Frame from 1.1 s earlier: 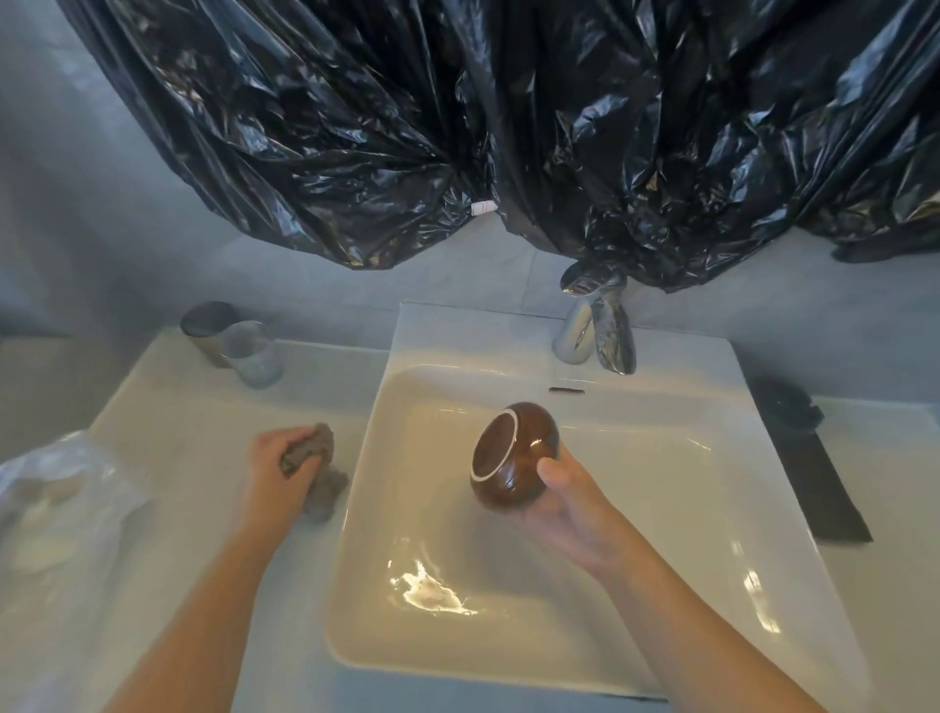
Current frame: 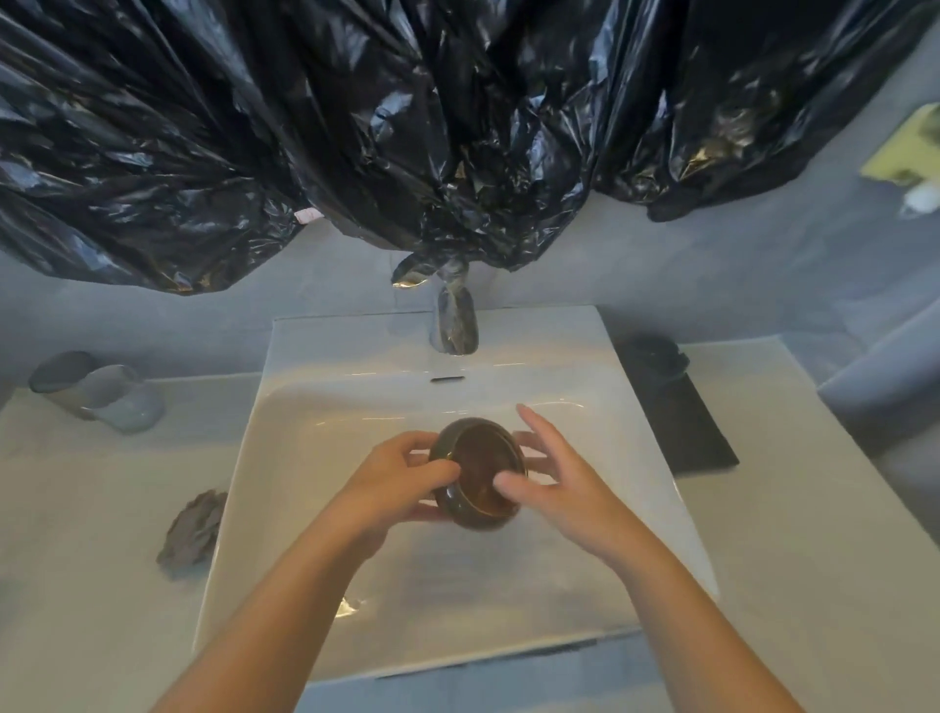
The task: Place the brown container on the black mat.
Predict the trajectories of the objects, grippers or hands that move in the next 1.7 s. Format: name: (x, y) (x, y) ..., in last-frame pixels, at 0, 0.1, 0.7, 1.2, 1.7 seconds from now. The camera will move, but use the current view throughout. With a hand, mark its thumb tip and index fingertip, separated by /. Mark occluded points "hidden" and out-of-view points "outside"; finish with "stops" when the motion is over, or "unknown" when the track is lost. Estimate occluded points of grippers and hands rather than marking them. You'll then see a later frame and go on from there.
brown round ceramic container: (477, 473) (521, 466) (723, 401) (685, 420) (667, 425)
left hand: (459, 472)/(458, 448) (494, 471)/(501, 445) (693, 390)/(680, 383) (667, 420)/(636, 406) (662, 429)/(622, 415)
right hand: (487, 470)/(506, 407) (561, 445)/(553, 427) (752, 400)/(749, 399) (704, 419)/(705, 413) (689, 428)/(690, 422)

